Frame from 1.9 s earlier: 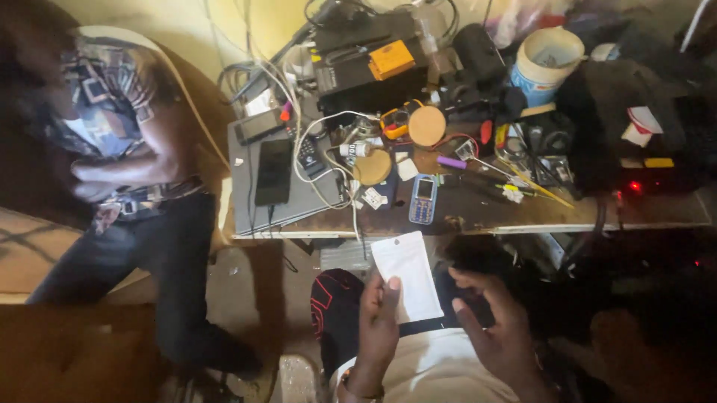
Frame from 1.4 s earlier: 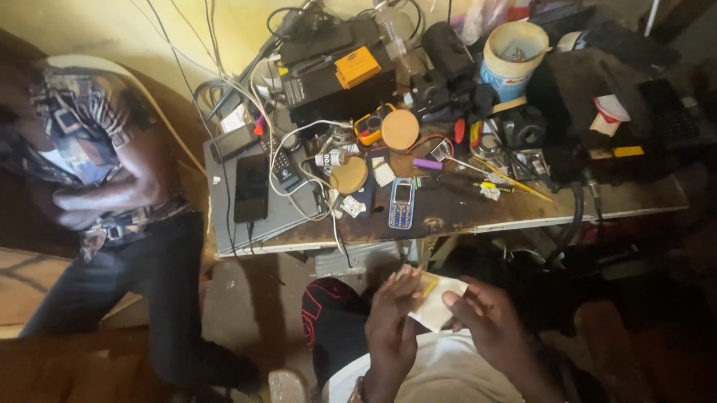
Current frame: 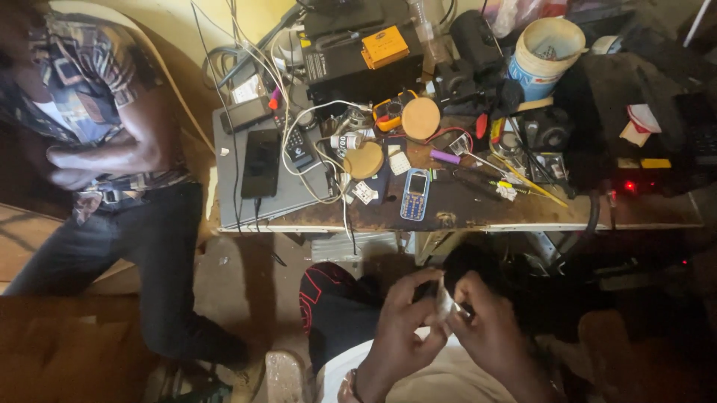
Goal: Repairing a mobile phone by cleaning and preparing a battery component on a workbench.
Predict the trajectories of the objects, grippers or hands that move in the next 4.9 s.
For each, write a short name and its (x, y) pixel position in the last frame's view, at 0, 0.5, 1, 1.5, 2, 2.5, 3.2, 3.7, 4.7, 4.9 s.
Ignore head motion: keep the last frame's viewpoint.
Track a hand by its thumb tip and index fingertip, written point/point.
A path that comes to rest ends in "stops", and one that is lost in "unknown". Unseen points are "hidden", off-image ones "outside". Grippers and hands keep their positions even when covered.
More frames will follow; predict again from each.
white plastic pouch: (445, 302) (449, 308) (452, 310) (457, 312) (459, 314) (453, 314) (455, 314) (449, 316) (447, 275) (437, 280)
flat silver battery with yellow edges: hidden (430, 314) (435, 313) (442, 316) (444, 318) (444, 316) (452, 317) (447, 318) (457, 279) (446, 283)
left hand: (434, 323)/(435, 327) (438, 336)/(438, 285) (442, 338)/(442, 286) (444, 337)/(450, 289) (440, 337)/(451, 290) (441, 341)/(441, 296) (441, 348)/(449, 291) (434, 348)/(444, 287) (425, 301)/(416, 267) (421, 287)/(430, 312)
right hand: (452, 313)/(464, 307) (460, 305)/(472, 305) (467, 316)/(457, 308) (467, 319)/(454, 312) (456, 319)/(447, 314) (457, 318)/(447, 309) (477, 316)/(470, 311) (465, 318)/(468, 321) (481, 289)/(473, 281) (469, 292)/(466, 292)

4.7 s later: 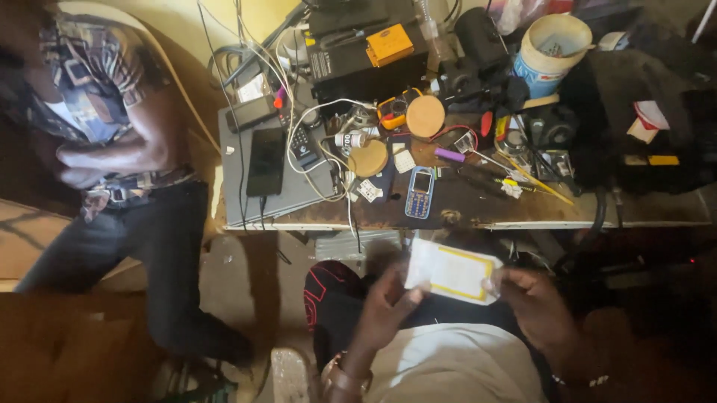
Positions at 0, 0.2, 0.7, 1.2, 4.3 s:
white plastic pouch: (450, 271) (440, 276) (321, 270) (416, 307) (397, 327)
flat silver battery with yellow edges: (460, 274) (449, 279) (491, 265) (433, 273) hidden
left hand: (428, 296)/(419, 263) (424, 282)/(433, 308) (323, 277)/(319, 288) (425, 286)/(430, 282) (368, 285)/(372, 283)
right hand: (484, 284)/(476, 277) (473, 287)/(470, 288) (516, 274)/(517, 279) (497, 269)/(472, 290) (422, 325)/(414, 314)

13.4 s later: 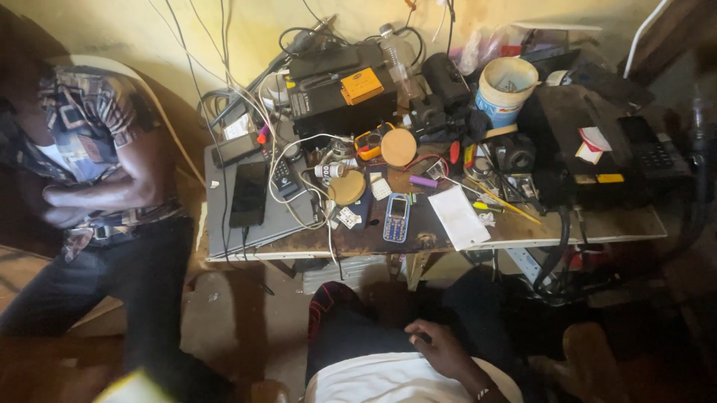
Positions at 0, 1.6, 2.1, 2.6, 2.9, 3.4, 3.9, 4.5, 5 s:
white plastic pouch: (458, 217) (484, 223) (452, 317) (462, 328) (467, 333) (476, 338) (472, 339) (491, 362) (491, 364)
flat silver battery with yellow edges: (132, 391) (536, 328) (523, 325) (525, 331) (523, 329) (512, 342) (518, 341) (522, 362) (508, 367)
left hand: (283, 399)/outside (485, 249)/(496, 203) (454, 316)/(454, 308) (475, 340)/(473, 333) (488, 365)/(471, 311) (493, 373)/(478, 315) (492, 373)/(480, 316) (505, 401)/(487, 332) (490, 399)/(486, 337)
right hand: (412, 338)/(405, 335) (540, 338)/(547, 326) (522, 333)/(531, 331) (531, 339)/(547, 336) (531, 346)/(538, 342) (525, 357)/(527, 350) (533, 351)/(545, 346) (534, 371)/(532, 350) (517, 375)/(518, 360)

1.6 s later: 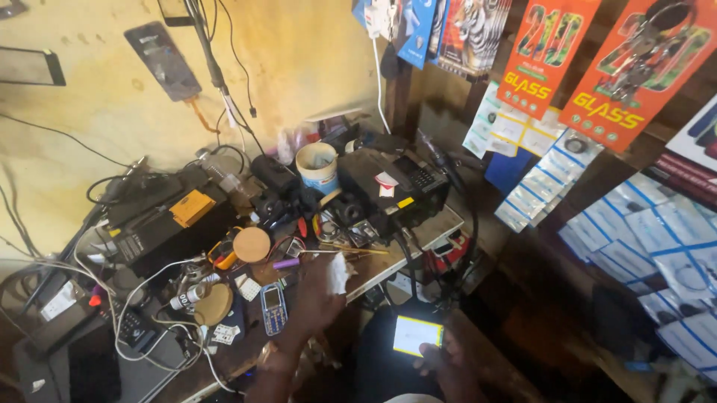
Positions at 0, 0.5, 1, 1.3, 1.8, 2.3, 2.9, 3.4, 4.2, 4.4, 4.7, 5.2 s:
white plastic pouch: (337, 274) (377, 368) (375, 374) (367, 376) (365, 376) (364, 380) (383, 390) (386, 392) (391, 391) (383, 392) (382, 394) outside
flat silver battery with yellow edges: (418, 337) (417, 340) (412, 344) (405, 344) (394, 362) (396, 358) (397, 374) (394, 385) (395, 382) (386, 376) (384, 382) (392, 392)
left hand: (343, 295)/(336, 254) (377, 366)/(375, 358) (387, 378)/(385, 372) (391, 394)/(361, 354) (388, 398)/(357, 355) (389, 399)/(359, 355) outside/(367, 365) outside/(371, 370) outside/(378, 394) outside/(370, 384) outside/(366, 399) outside
right hand: (423, 343)/(425, 330) (418, 347)/(425, 341) (418, 348)/(428, 338) (415, 355)/(420, 348) (407, 368)/(408, 361) (408, 359)/(415, 349) (405, 376)/(401, 359) (400, 388)/(398, 374) (398, 380)/(397, 367) (389, 382)/(383, 363) (391, 384)/(393, 370) (398, 394)/(397, 379)

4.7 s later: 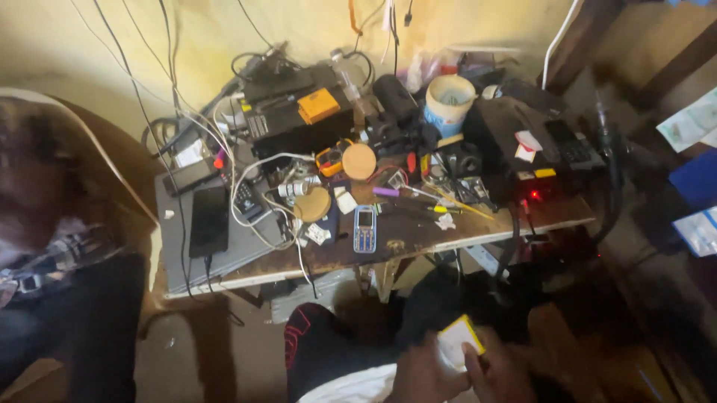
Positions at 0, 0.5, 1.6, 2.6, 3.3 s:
white plastic pouch: (454, 349) (461, 362) (457, 355) (460, 354) (446, 375)
flat silver battery with yellow edges: (460, 340) (469, 353) (458, 353) hidden (441, 384)
left hand: (470, 367)/(439, 347) (469, 393)/(447, 355) (470, 375)/(449, 346) (460, 364)/(449, 338) (449, 353)/(447, 361)
right hand: (466, 345)/(469, 333) (473, 357)/(472, 343) (464, 352)/(462, 347) (452, 367)/(450, 358) (466, 363)/(467, 369)

